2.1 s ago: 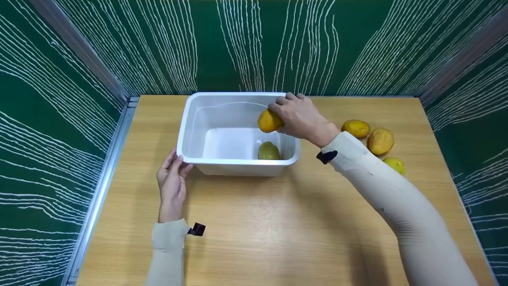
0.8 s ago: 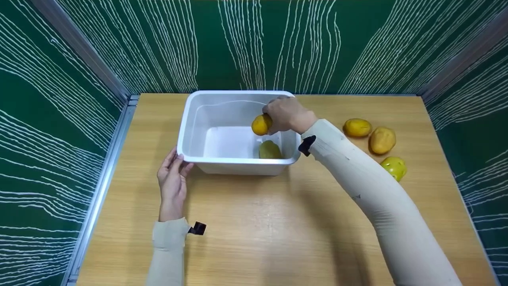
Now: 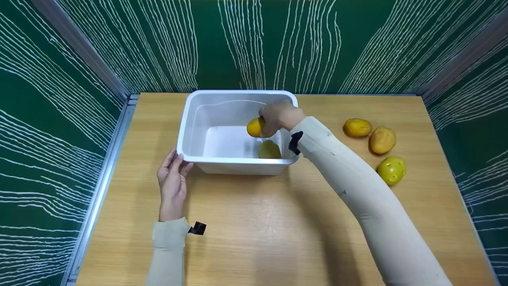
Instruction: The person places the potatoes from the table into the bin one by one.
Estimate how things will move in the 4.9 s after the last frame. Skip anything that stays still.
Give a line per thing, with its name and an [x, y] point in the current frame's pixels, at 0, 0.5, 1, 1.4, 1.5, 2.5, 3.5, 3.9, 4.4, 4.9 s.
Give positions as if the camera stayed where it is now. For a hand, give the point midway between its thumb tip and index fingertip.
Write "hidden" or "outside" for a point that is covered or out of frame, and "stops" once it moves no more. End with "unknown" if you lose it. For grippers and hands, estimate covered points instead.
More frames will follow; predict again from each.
orange-yellow potato: [257, 127] [259, 128] [260, 129] [260, 129] [260, 129] [263, 133] stops
right hand: [273, 130] [272, 131] [272, 132] [273, 130] [273, 129] [278, 127] [275, 119] [279, 114] [294, 114] [309, 116]

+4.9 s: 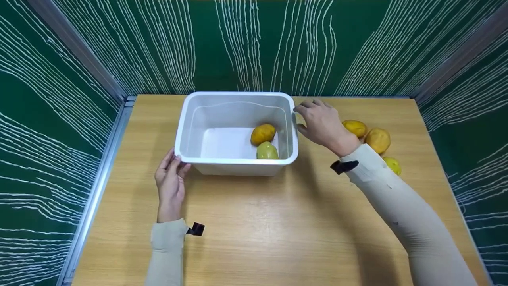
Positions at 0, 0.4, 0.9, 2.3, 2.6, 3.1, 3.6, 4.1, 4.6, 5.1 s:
yellow-green spotted potato: [392, 166] [392, 166] [392, 166] [392, 166] [392, 166] [392, 166] [392, 166] [378, 168] stops
right hand: [306, 117] [318, 124] [330, 133] [363, 151] [371, 154] [385, 160] [391, 165] [393, 169] stops

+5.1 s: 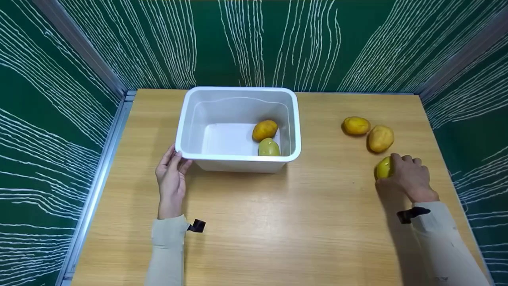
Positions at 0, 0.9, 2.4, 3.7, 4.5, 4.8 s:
yellow-green spotted potato: [387, 168] [391, 163] [379, 149] [357, 144] [349, 144] [346, 141]
right hand: [395, 170] [399, 163] [390, 148] [367, 144] [357, 143] [355, 139]

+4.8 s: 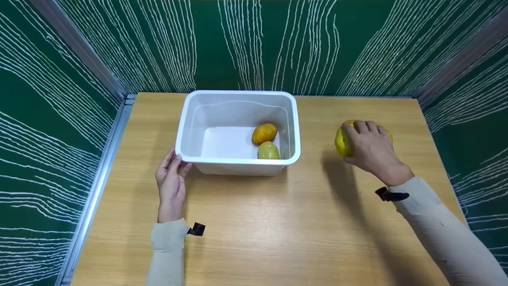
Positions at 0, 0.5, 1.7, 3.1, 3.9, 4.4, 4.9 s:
yellow-green spotted potato: [345, 142] [339, 135] [324, 126] [300, 119] [286, 119] [278, 121] [273, 122]
right hand: [354, 141] [347, 135] [331, 127] [308, 119] [294, 122] [286, 124] [281, 124]

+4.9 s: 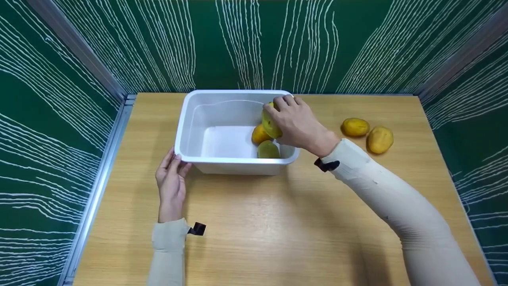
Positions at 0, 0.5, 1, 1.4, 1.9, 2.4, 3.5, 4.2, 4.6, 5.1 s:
yellow-green spotted potato: [272, 121] [266, 124] [263, 124] [261, 124] [260, 123] [256, 124] [251, 125] [248, 127] [244, 134] [243, 144]
right hand: [280, 123] [275, 127] [271, 125] [270, 125] [269, 124] [266, 125] [261, 126] [260, 128] [255, 135] [253, 146]

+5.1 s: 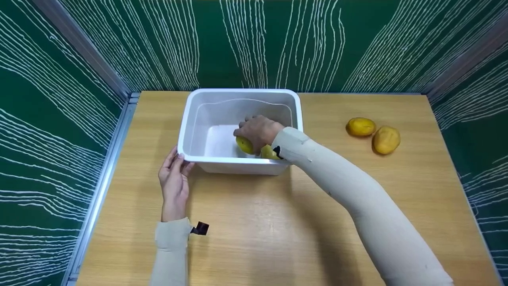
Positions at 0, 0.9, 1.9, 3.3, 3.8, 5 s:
right hand: [256, 145] [257, 151] [258, 143] [293, 118] [319, 114] [347, 126]

